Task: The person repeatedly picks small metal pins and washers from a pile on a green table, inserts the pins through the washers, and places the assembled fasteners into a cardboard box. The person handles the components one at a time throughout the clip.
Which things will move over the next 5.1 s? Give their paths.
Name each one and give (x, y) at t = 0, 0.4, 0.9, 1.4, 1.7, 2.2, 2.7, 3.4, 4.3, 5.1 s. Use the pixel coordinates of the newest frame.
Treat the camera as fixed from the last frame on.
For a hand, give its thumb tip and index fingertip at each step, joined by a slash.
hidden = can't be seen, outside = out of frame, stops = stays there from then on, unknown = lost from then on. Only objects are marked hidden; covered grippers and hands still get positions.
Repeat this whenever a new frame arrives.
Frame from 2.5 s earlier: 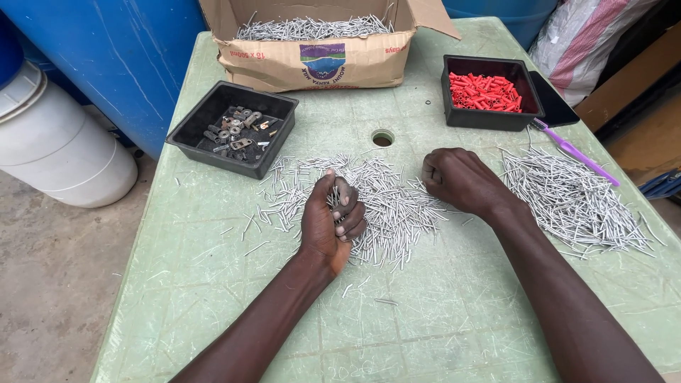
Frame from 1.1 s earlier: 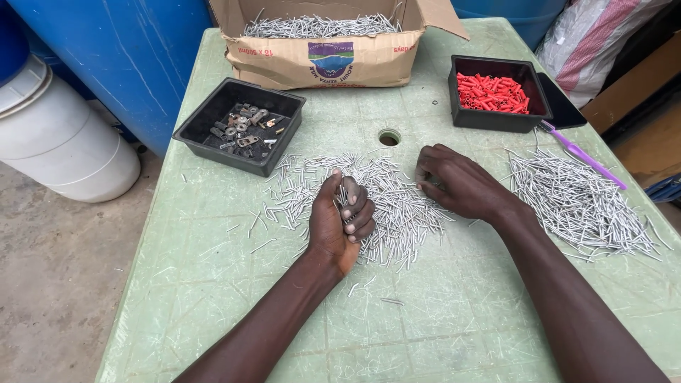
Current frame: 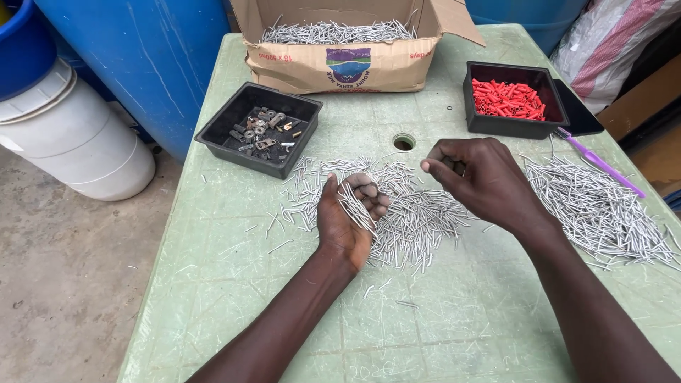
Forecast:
bunch of grey metal pins: (354, 206) (348, 203) (352, 204) (354, 204) (358, 204) (374, 205) (366, 202) (370, 198) stops
single bent metal pin: hidden hidden (426, 194) (434, 191) (433, 190) (420, 195) (407, 192) (408, 186) (399, 191) (398, 184)
left hand: (328, 174)/(363, 183) (347, 168)/(351, 208) (352, 169)/(357, 208) (355, 171)/(361, 207) (361, 171)/(367, 204) (411, 193)/(413, 191) (404, 192)/(408, 186) (390, 184)/(397, 186) (391, 186)/(396, 197) (389, 180)/(399, 205)
right hand: (431, 165)/(428, 173) (427, 208)/(421, 192) (436, 197)/(424, 192) (432, 199)/(420, 191) (430, 202)/(423, 196) (419, 201)/(412, 203) (410, 190)/(405, 200) (411, 187)/(406, 206) (407, 189)/(396, 191) (407, 182)/(392, 190)

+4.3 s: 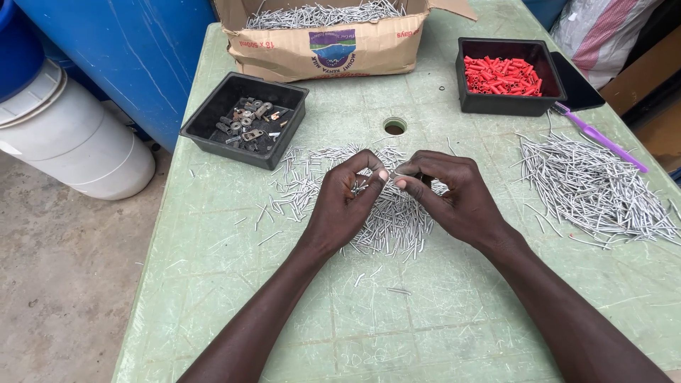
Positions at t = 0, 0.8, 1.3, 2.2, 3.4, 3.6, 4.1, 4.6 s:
bunch of grey metal pins: (359, 186) (359, 184) (359, 186) (379, 191) (359, 202) (359, 198) (362, 197) (370, 191)
left hand: (383, 172)/(388, 183) (381, 166)/(391, 191) (378, 173)/(390, 201) (398, 181)/(401, 192) (380, 177)/(400, 189) (389, 183)/(404, 193) stops
right hand: (399, 174)/(388, 177) (399, 167)/(384, 176) (396, 167)/(392, 173) (404, 164)/(394, 168) (402, 168)/(397, 167) (405, 166)/(400, 167) (404, 170)/(408, 187) (397, 170)/(391, 163)

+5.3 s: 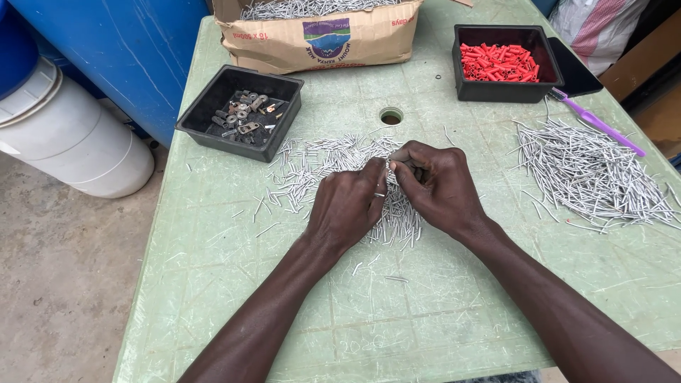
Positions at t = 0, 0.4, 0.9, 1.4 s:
bunch of grey metal pins: (375, 194) (358, 190) (361, 183) (365, 186)
single bent metal pin: (388, 164) (395, 182) (390, 170) (386, 168)
left hand: (379, 186)/(381, 165) (380, 181)/(391, 188) (378, 168)/(381, 182) (380, 171)/(380, 177)
right hand: (395, 166)/(383, 166) (405, 185)/(399, 194) (396, 168)/(390, 169) (393, 170)/(397, 180)

